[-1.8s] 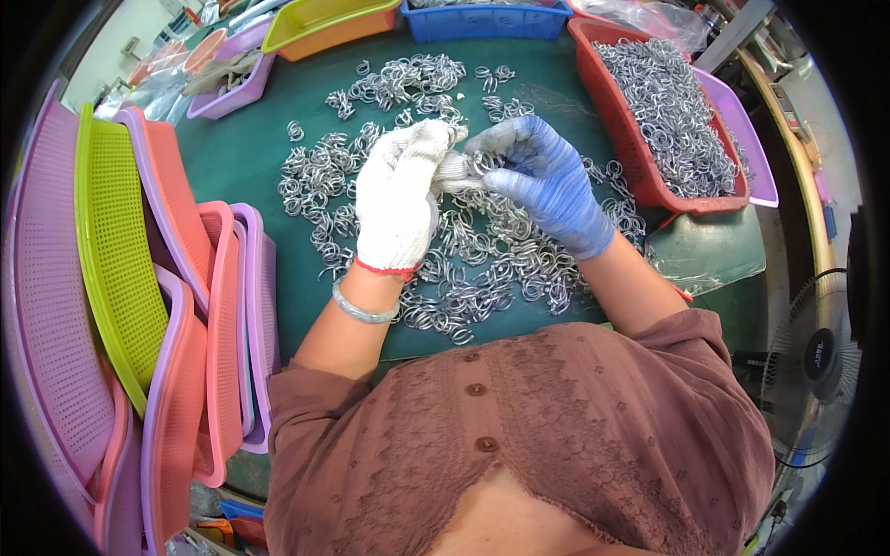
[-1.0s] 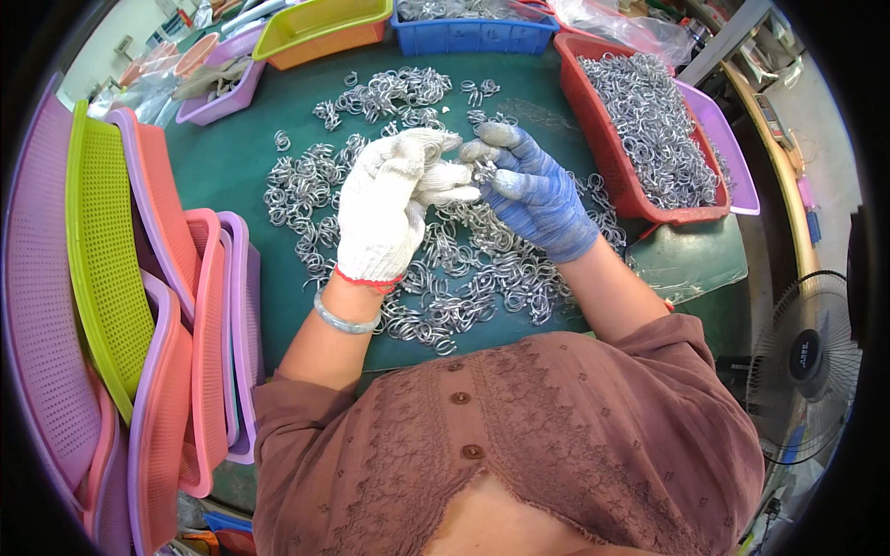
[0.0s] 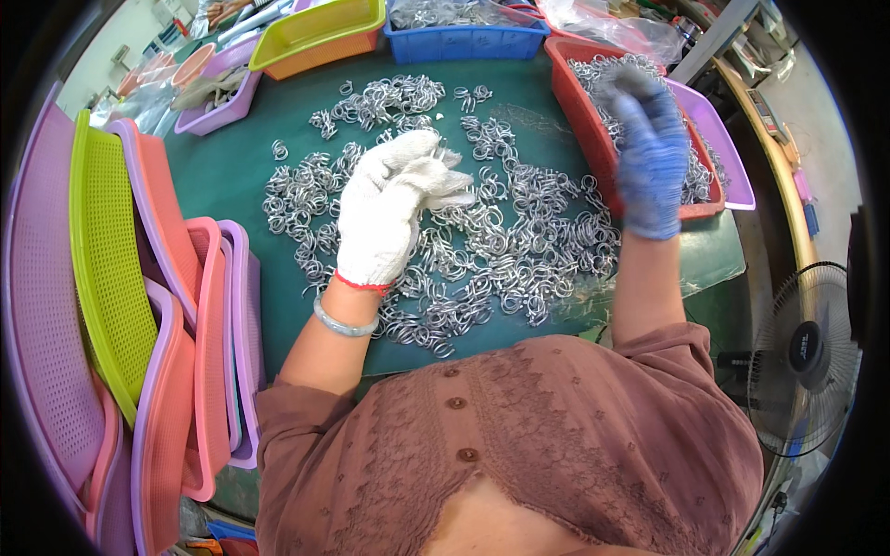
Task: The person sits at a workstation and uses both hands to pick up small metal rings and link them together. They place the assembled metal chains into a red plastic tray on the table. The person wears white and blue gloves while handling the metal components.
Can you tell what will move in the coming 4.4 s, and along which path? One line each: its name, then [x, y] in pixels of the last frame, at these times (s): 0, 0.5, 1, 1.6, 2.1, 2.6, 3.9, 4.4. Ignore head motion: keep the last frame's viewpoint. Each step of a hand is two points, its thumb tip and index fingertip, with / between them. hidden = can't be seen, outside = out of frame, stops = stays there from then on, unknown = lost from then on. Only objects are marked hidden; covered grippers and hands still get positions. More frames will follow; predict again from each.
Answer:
small cluster of silver metal rings: hidden hidden hidden hidden hidden hidden [415, 135] [427, 157]
left hand: [425, 167]/[430, 139] [456, 194]/[434, 127] [471, 203]/[461, 150] [468, 206]/[457, 156] [468, 200]/[450, 160] [457, 200]/[442, 164] [424, 160]/[400, 122] [435, 176]/[415, 127]
right hand: [609, 100]/[610, 76] [480, 184]/[462, 156] [483, 166]/[465, 165] [487, 157]/[467, 169] [649, 88]/[661, 75] [497, 141]/[501, 137] [421, 135]/[406, 124] [440, 151]/[430, 136]

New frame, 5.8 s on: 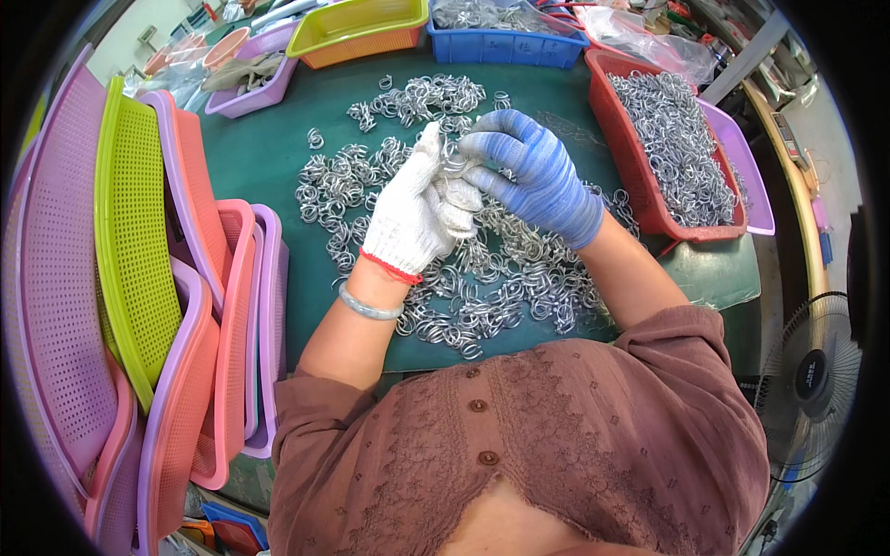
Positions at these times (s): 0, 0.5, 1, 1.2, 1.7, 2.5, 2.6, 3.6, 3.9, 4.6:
small cluster of silver metal rings: [453, 161] [458, 152] [470, 148] [472, 151] [474, 155] [480, 159] [520, 140] hidden hidden hidden
small cluster of silver metal rings: hidden hidden hidden hidden hidden hidden hidden [485, 103] [484, 156] [491, 179]
left hand: [421, 134]/[462, 146] [431, 136]/[477, 158] [439, 141]/[481, 153] [440, 141]/[485, 157] [444, 136]/[489, 161] [446, 137]/[493, 151] [437, 139]/[483, 159] [443, 148]/[438, 126] [462, 177]/[467, 130] [468, 163]/[479, 150]
right hand: [471, 175]/[466, 146] [471, 168]/[467, 151] [483, 161]/[467, 148] [488, 160]/[471, 150] [487, 162]/[474, 156] [506, 172]/[504, 162] [537, 153]/[534, 143] [492, 102]/[479, 100] [500, 153]/[479, 153] [504, 165]/[478, 162]

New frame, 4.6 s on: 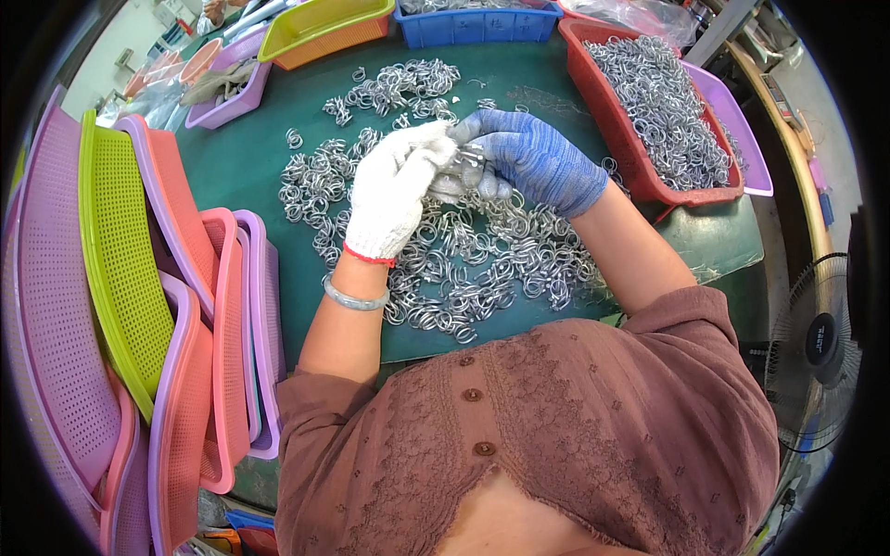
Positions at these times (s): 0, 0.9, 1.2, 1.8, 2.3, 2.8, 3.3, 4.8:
small cluster of silver metal rings: [467, 158] [476, 137] [472, 143] [448, 146] [459, 153] [487, 173] hidden hidden
left hand: [440, 144]/[452, 131] [428, 144]/[454, 136] [427, 146]/[458, 137] [419, 137]/[454, 140] [434, 141]/[460, 148] [456, 145]/[493, 164] [413, 130]/[445, 134] [464, 168]/[452, 127]
right hand: [479, 143]/[453, 142] [492, 123]/[472, 133] [486, 129]/[472, 134] [474, 144]/[457, 135] [470, 156]/[447, 131] [509, 171]/[504, 156] [617, 51]/[612, 25] [480, 134]/[459, 126]

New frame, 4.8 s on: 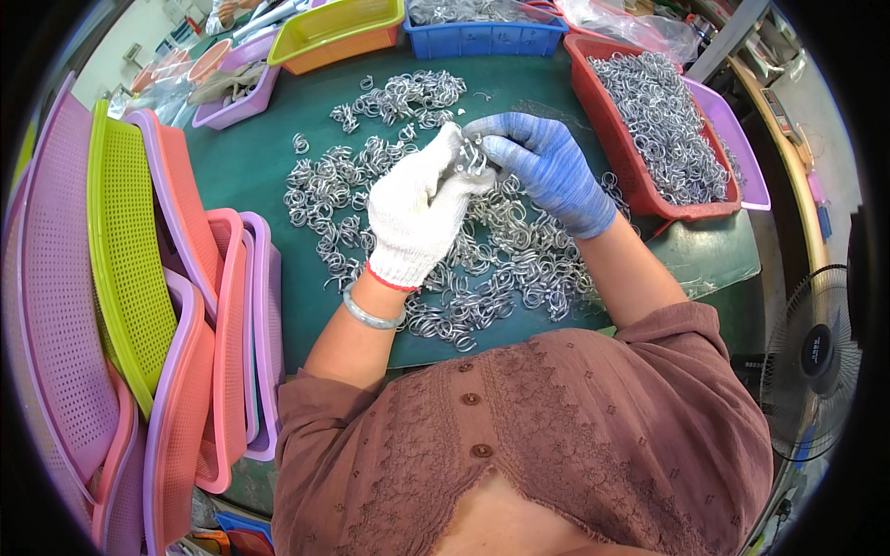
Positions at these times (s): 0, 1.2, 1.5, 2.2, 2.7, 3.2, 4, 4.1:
left hand: [469, 179]/[458, 139] [464, 175]/[460, 139] [456, 171]/[461, 142] [456, 173]/[457, 143] [459, 180]/[459, 151] [463, 181]/[459, 148] [468, 187]/[475, 159] [468, 188]/[475, 159]
right hand: [486, 147]/[466, 138] [487, 153]/[467, 138] [484, 152]/[464, 137] [486, 144]/[483, 139] [490, 146]/[483, 137] [494, 148]/[479, 126] [496, 173]/[474, 143] [497, 174]/[475, 143]

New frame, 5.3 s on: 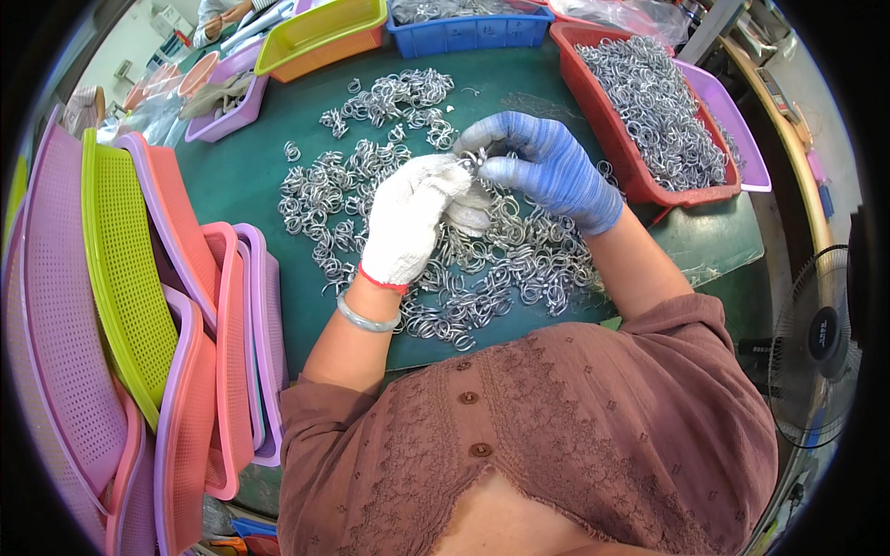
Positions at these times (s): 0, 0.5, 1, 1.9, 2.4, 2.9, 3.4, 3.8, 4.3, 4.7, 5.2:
small cluster of silver metal rings: [471, 163] [465, 170] [466, 169] [469, 159] [473, 160] [467, 168] [459, 170] [458, 167] [452, 160] [454, 161] [459, 155]
left hand: [453, 174]/[468, 171] [443, 170]/[471, 177] [445, 166]/[470, 176] [463, 184]/[452, 146] [466, 186]/[457, 149] [445, 176]/[454, 149] [433, 162]/[467, 152] [430, 160]/[462, 150] [426, 150]/[466, 162] [419, 147]/[459, 165] [416, 150]/[457, 161]
right hand: [486, 173]/[466, 149] [484, 170]/[467, 154] [484, 171]/[474, 153] [483, 170]/[473, 151] [488, 162]/[477, 159] [477, 181]/[472, 154] [479, 178]/[469, 162] [481, 174]/[473, 161] [481, 162]/[466, 153] [466, 179]/[466, 157] [481, 154]/[471, 147]

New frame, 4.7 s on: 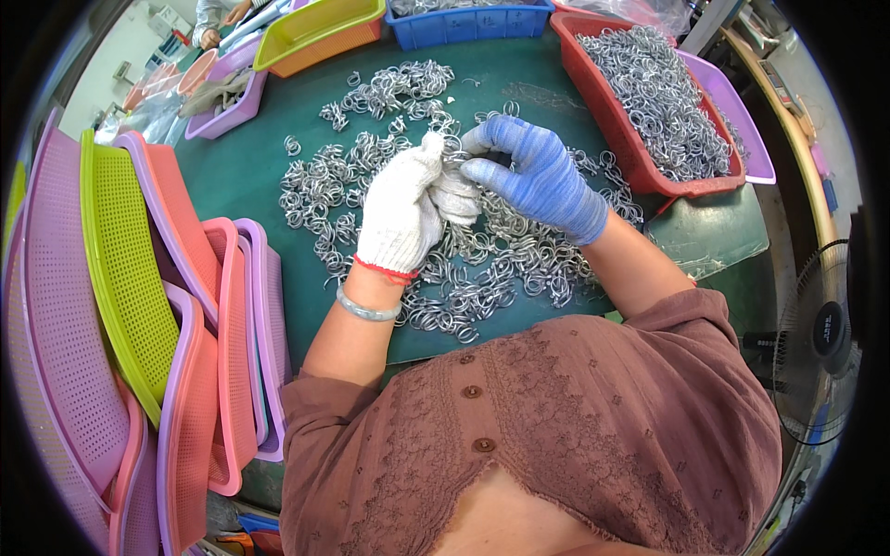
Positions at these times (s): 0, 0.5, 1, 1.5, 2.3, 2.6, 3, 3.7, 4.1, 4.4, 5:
small cluster of silver metal rings: [455, 152] [461, 146] [470, 149] [469, 152] [463, 153] [469, 153] [480, 165] [487, 176] [483, 167] stops
left hand: [420, 138]/[461, 156] [417, 141]/[459, 151] [488, 183]/[467, 129] [466, 178]/[473, 151] [479, 177]/[475, 170] [478, 178]/[483, 170] [478, 194]/[485, 188] [474, 201]/[485, 203] [505, 197]/[503, 174] [491, 185]/[491, 167] [498, 191]/[484, 150]
right hand: [468, 170]/[467, 148] [482, 144]/[473, 138] [485, 140]/[475, 137] [480, 145]/[468, 142] [475, 154]/[466, 142] [485, 150]/[473, 150] [498, 159]/[463, 152] [495, 157]/[475, 154] [491, 158]/[473, 142] [485, 178]/[472, 152] [486, 162]/[483, 149]

